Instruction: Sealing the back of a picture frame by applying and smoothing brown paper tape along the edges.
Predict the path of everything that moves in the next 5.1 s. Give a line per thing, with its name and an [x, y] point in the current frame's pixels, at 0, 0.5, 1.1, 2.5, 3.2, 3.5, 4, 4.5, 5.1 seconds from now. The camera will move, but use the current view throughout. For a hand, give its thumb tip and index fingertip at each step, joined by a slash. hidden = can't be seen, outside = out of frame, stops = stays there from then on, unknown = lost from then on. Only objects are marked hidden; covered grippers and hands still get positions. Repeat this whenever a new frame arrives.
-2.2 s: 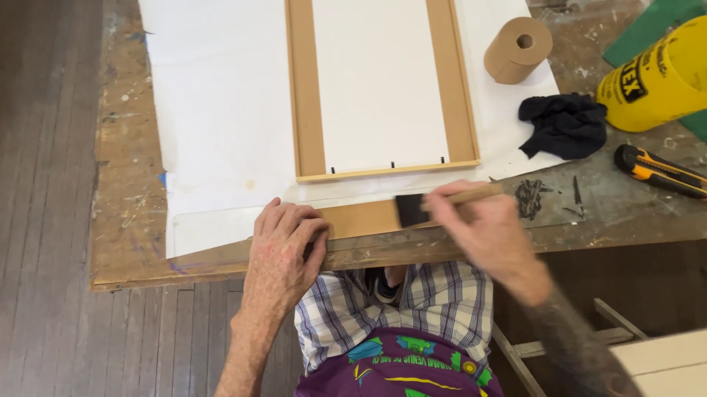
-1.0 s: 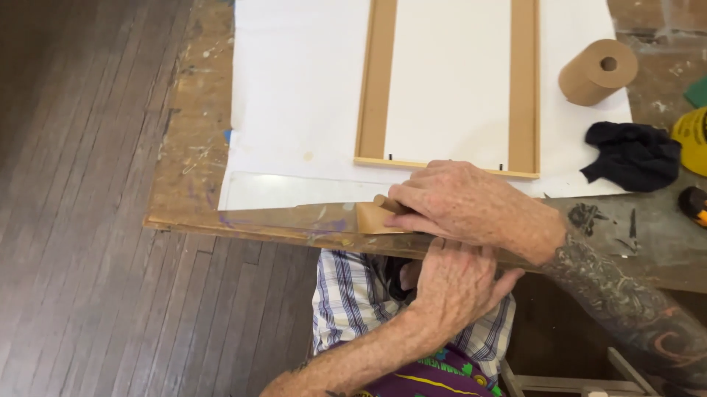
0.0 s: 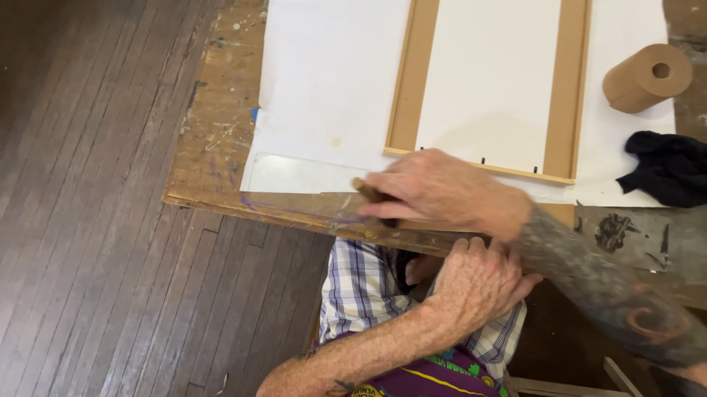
foam brush with wooden handle: [373, 196] [359, 207] outside hidden hidden outside stops
strip of brown paper tape: [552, 217] [548, 219] [475, 215] [487, 156] [499, 150] [490, 146] [483, 150] stops
left hand: [540, 278]/[497, 272] [526, 270]/[499, 269] [513, 247]/[513, 216] [446, 210]/[403, 136] [396, 159]/[385, 113] [405, 128]/[400, 87] [401, 138]/[397, 91] stops
right hand: [371, 215]/[380, 200] [365, 225]/[374, 206] outside [561, 152]/[586, 144] [600, 162]/[602, 158] [574, 156]/[576, 161] [573, 167]/[572, 165] [572, 170]/[571, 168] [568, 174]/[571, 168]

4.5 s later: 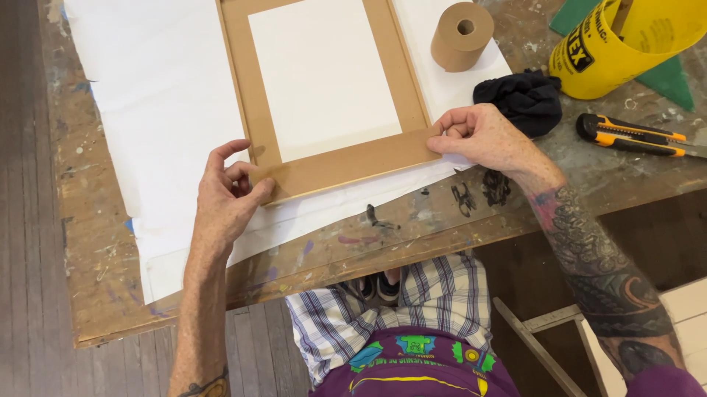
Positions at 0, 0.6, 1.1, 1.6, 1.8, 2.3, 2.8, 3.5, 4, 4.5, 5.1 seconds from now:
left hand: [271, 189]/[249, 148] [271, 190]/[250, 150] [270, 189]/[251, 150] [270, 190]/[251, 150] [271, 190]/[252, 150] [273, 191]/[253, 150] [274, 191]/[254, 150] [263, 191]/[250, 149] [258, 209]/[252, 200] [246, 204]/[254, 202] [274, 202]/[269, 198]
right hand: [431, 147]/[431, 144] [430, 152]/[432, 144] [431, 157]/[432, 145] [434, 159]/[432, 132] [438, 146]/[442, 113] [436, 137]/[448, 119] [437, 132]/[450, 122] [439, 151]/[455, 144] [442, 150]/[457, 142] [440, 154]/[454, 142] [416, 163]/[427, 159]

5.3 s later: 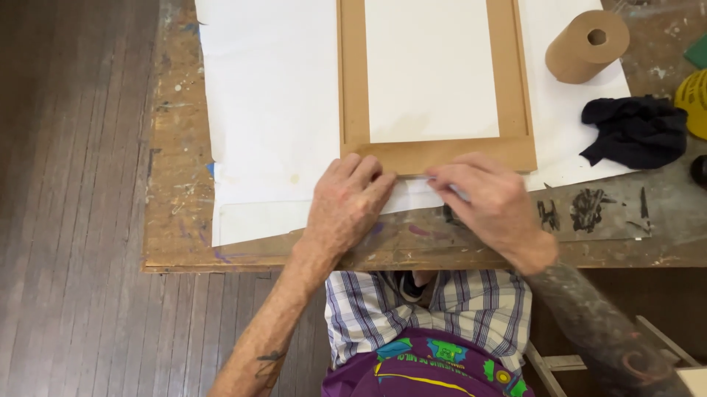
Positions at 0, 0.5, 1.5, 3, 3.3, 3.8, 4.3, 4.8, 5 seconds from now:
left hand: [389, 179]/[388, 184] [397, 178]/[394, 187] [318, 149]/[312, 120] [332, 95]/[316, 74] [338, 160]/[333, 133] [343, 219]/[348, 180] [342, 218]/[347, 180] [344, 99]/[325, 89] [337, 98]/[322, 88]
right hand: [436, 181]/[437, 186] [417, 181]/[415, 184] [559, 142]/[559, 114] [557, 78]/[548, 72] [422, 190]/[408, 167] [391, 223]/[372, 177] [516, 213]/[525, 159] [560, 84]/[556, 69] [555, 79]/[550, 65]

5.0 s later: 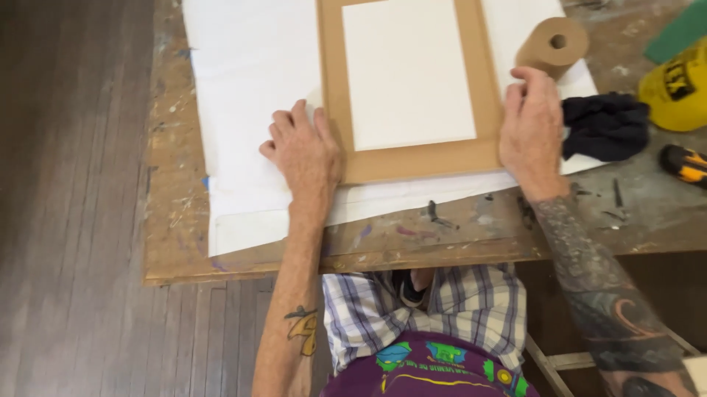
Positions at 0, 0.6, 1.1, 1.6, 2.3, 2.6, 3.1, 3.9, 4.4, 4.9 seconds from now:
black and orange utility knife: [686, 164] [686, 164] [686, 164] [686, 164] [686, 164] outside [592, 268] [309, 231] [323, 229] [321, 229]
left hand: [318, 117]/[305, 109] [313, 118]/[294, 104] [290, 187]/[287, 191] [331, 296]/[333, 290] [394, 298]/[388, 276] [354, 212]/[330, 201] [367, 213]/[361, 206] [365, 197]/[351, 170] [363, 194]/[354, 170] [363, 192]/[347, 178]
right hand: [515, 91]/[509, 78] [514, 85]/[513, 77] [570, 152]/[544, 168] [537, 289]/[523, 265] [639, 274]/[632, 233] outside [598, 253]/[594, 251] [358, 239]/[364, 225] [355, 241]/[355, 224] [357, 241]/[357, 225]

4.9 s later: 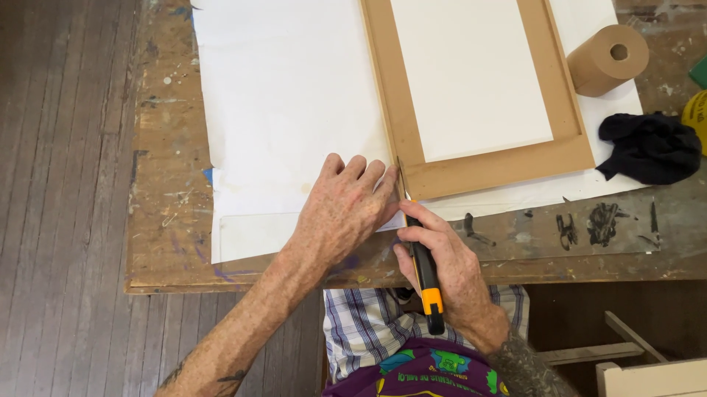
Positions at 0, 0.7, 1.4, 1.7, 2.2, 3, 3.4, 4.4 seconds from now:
wooden picture frame: [472, 73] [472, 73] [472, 73] [469, 71] [441, 70] stops
black and orange utility knife: [423, 262] [424, 278] [427, 305] [477, 321] outside outside [668, 213] [655, 213]
left hand: [399, 192]/[384, 175] [399, 194]/[385, 173] [396, 195]/[386, 170] [408, 202]/[385, 170] [425, 160]/[411, 119] [561, 151]/[556, 112] stops
right hand: [397, 250]/[402, 233] [401, 265]/[406, 247] [401, 290]/[411, 270] [437, 300]/[452, 289] [570, 285]/[594, 272] [570, 237]/[588, 228] [560, 227]/[578, 216] [552, 225]/[572, 210]

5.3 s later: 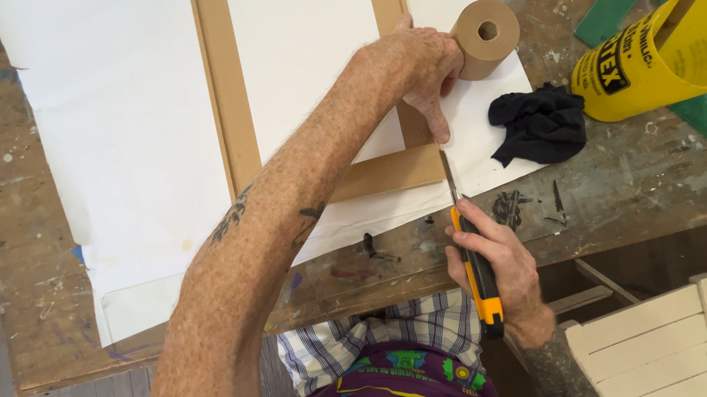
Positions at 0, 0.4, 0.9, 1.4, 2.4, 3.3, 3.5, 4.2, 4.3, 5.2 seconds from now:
black and orange utility knife: [475, 265] [474, 249] [470, 254] [471, 247] [468, 244] [481, 279] [515, 295] [644, 174] [636, 176] [662, 203]
left hand: [444, 150]/[436, 96] [447, 147]/[435, 95] [444, 152]/[436, 94] [444, 150]/[445, 94] [446, 149]/[440, 90] [445, 150]/[446, 78] [450, 151]/[438, 84] [270, 246]/[226, 215] [272, 241]/[235, 216] [256, 253]/[244, 248]
right hand: [445, 248]/[459, 236] [444, 233]/[457, 217] [442, 238]/[448, 225] [446, 230]/[454, 215] [442, 224]/[452, 211] [449, 257]/[460, 243] [474, 284]/[498, 262] [634, 191]/[625, 146] [636, 192]/[619, 147] [442, 209]/[449, 203]

